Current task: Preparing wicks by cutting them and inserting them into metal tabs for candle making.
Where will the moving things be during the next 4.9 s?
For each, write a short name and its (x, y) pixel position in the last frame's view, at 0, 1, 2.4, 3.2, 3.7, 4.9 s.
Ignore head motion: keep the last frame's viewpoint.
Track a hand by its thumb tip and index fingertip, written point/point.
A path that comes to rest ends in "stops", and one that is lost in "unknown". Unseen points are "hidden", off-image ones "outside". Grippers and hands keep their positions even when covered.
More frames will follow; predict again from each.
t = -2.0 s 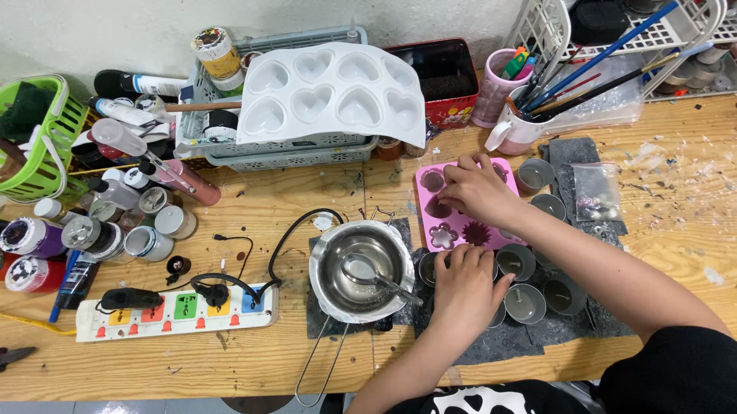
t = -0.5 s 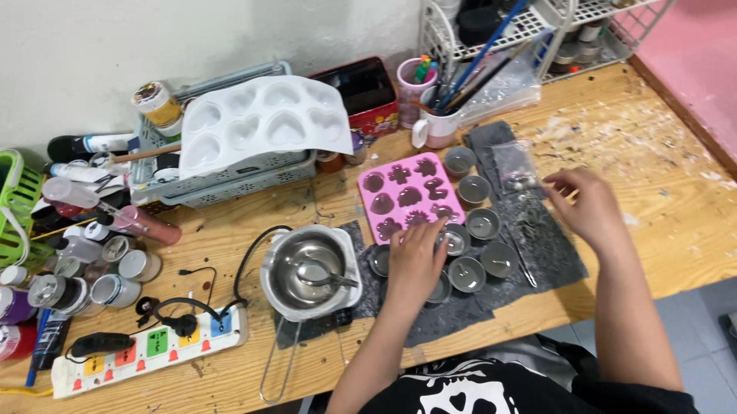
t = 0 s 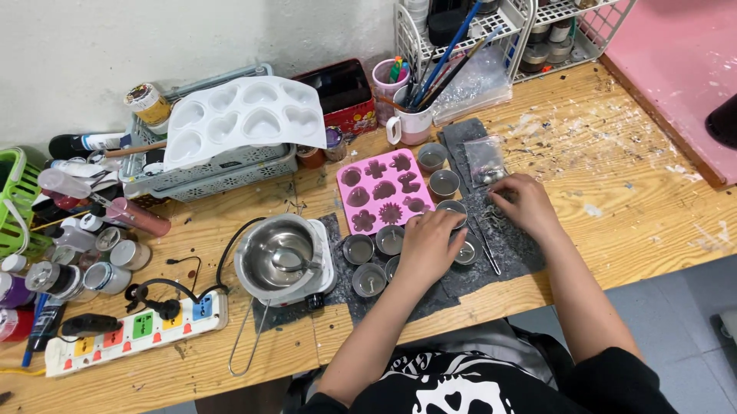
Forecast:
short wick with metal tab: (491, 195) (466, 231) (430, 156) stops
left hand: (465, 233)/(462, 218) (464, 243)/(464, 215) (449, 190)/(437, 168) (452, 188)/(437, 169) (453, 188)/(438, 166) (441, 223)/(432, 194)
right hand: (491, 196)/(493, 190) (475, 238)/(475, 227) (435, 158)/(434, 153) (431, 159)/(431, 157) (436, 161)/(431, 158) (496, 192)/(494, 185)

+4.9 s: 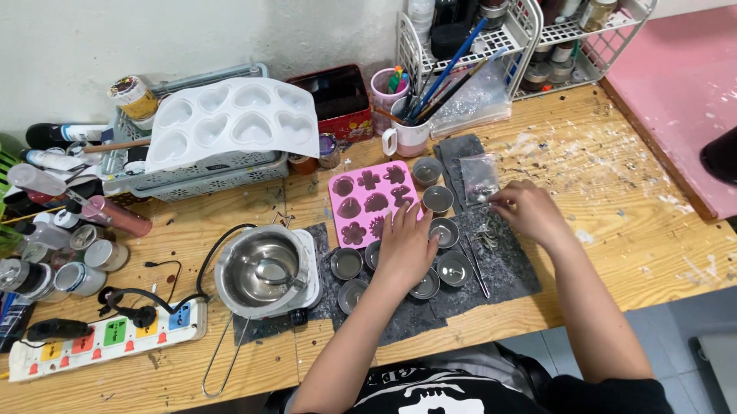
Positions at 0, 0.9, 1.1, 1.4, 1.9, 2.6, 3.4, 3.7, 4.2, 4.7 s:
short wick with metal tab: (488, 202) (488, 241) (474, 253) (466, 257) (465, 249) (432, 197) stops
left hand: (436, 239)/(427, 209) (478, 259)/(472, 227) (470, 264)/(475, 247) (462, 266)/(463, 253) (460, 258)/(459, 247) (421, 217)/(426, 211) (424, 221)/(425, 214) (425, 221)/(424, 215) (424, 228)/(429, 214) (455, 260)/(459, 246)
right hand: (492, 210)/(490, 203) (499, 239)/(496, 232) (485, 256)/(482, 250) (477, 264)/(475, 256) (477, 255)/(474, 247) (441, 201)/(439, 197) (437, 202)/(438, 199) (435, 202)/(437, 199) (480, 197)/(481, 189) (494, 240)/(490, 225)

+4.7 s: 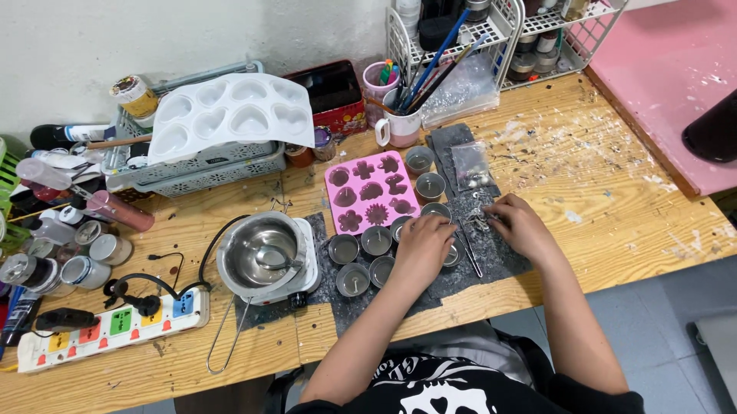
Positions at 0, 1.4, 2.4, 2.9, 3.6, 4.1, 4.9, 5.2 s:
short wick with metal tab: (485, 212) (442, 258) (407, 236) (392, 203) (390, 204) (390, 204) (393, 205) (396, 205)
left hand: (451, 242)/(454, 228) (443, 265)/(446, 257) (414, 246)/(415, 235) (371, 230)/(370, 220) (370, 231)/(368, 222) (371, 231)/(369, 222) (389, 223)/(392, 207) (391, 221)/(396, 203)
right hand: (489, 223)/(485, 209) (456, 264)/(456, 254) (426, 245)/(424, 234) (413, 209)/(410, 200) (401, 211)/(402, 203) stops

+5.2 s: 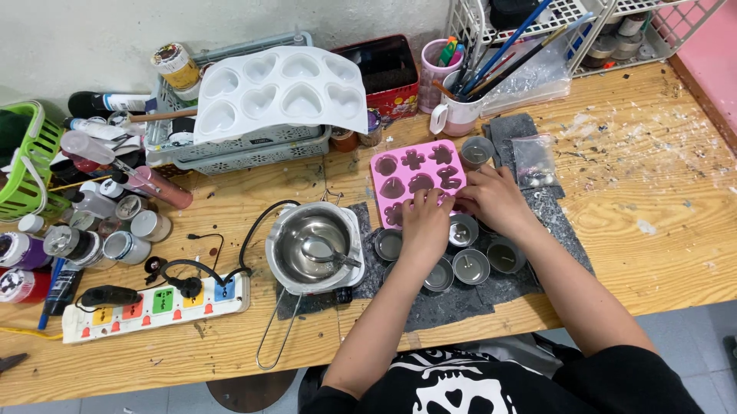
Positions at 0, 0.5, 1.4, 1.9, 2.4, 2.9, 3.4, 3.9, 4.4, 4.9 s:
short wick with metal tab: hidden hidden hidden (541, 221) (535, 248) (496, 299) (452, 323) (437, 276) stops
left hand: (443, 216)/(449, 198) (444, 218)/(450, 200) (445, 219)/(452, 195) (519, 273)/(529, 254) (532, 279)/(531, 246) (486, 309)/(489, 293) (446, 329)/(445, 313) (438, 319)/(438, 294) stops
right hand: (460, 208)/(457, 197) (461, 207)/(459, 196) (558, 202)/(560, 192) (543, 226)/(549, 219) (544, 249)/(544, 244) (502, 306)/(502, 300) (468, 327)/(465, 315) (452, 279)/(444, 272) (449, 278)/(443, 271) (446, 279)/(442, 272)

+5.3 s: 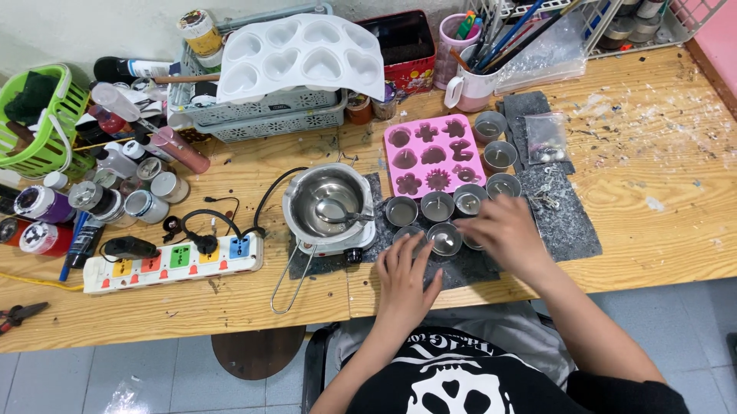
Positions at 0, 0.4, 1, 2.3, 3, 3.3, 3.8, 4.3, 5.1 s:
short wick with metal tab: hidden hidden hidden (535, 184) (524, 218) (483, 247) (454, 262) (439, 261) (399, 210)
left hand: (439, 274)/(429, 243) (448, 267)/(439, 238) (466, 258)/(462, 230) (536, 240)/(529, 222) (527, 235)/(519, 221) (476, 258)/(479, 244) (445, 272)/(450, 258) (429, 272)/(433, 257) (424, 273)/(408, 242)
right hand: (464, 240)/(456, 227) (582, 212)/(584, 202) (547, 211)/(552, 198) (539, 187)/(540, 182) (532, 224)/(534, 218) (489, 257)/(488, 251) (466, 272)/(464, 262) (451, 269)/(449, 259) (406, 217)/(408, 209)

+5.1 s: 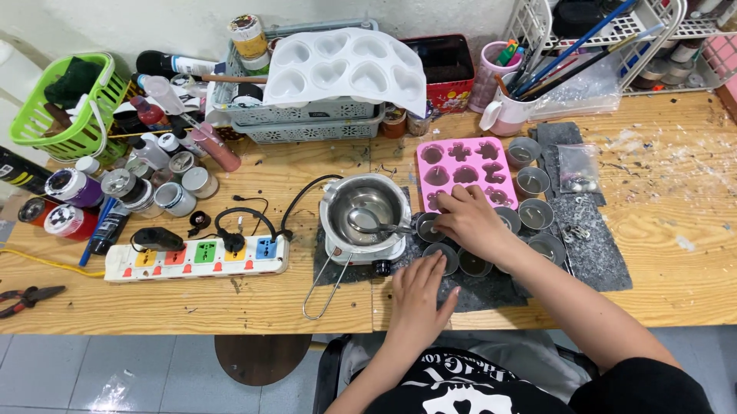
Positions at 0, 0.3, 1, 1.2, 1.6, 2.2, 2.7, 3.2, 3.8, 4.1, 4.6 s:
left hand: (456, 291)/(440, 258) (470, 297)/(449, 257) (476, 293)/(449, 251) (478, 293)/(450, 252) (477, 293)/(449, 253) (476, 294)/(448, 255) (474, 294)/(445, 255) (473, 294)/(446, 255) (477, 284)/(444, 246) stops

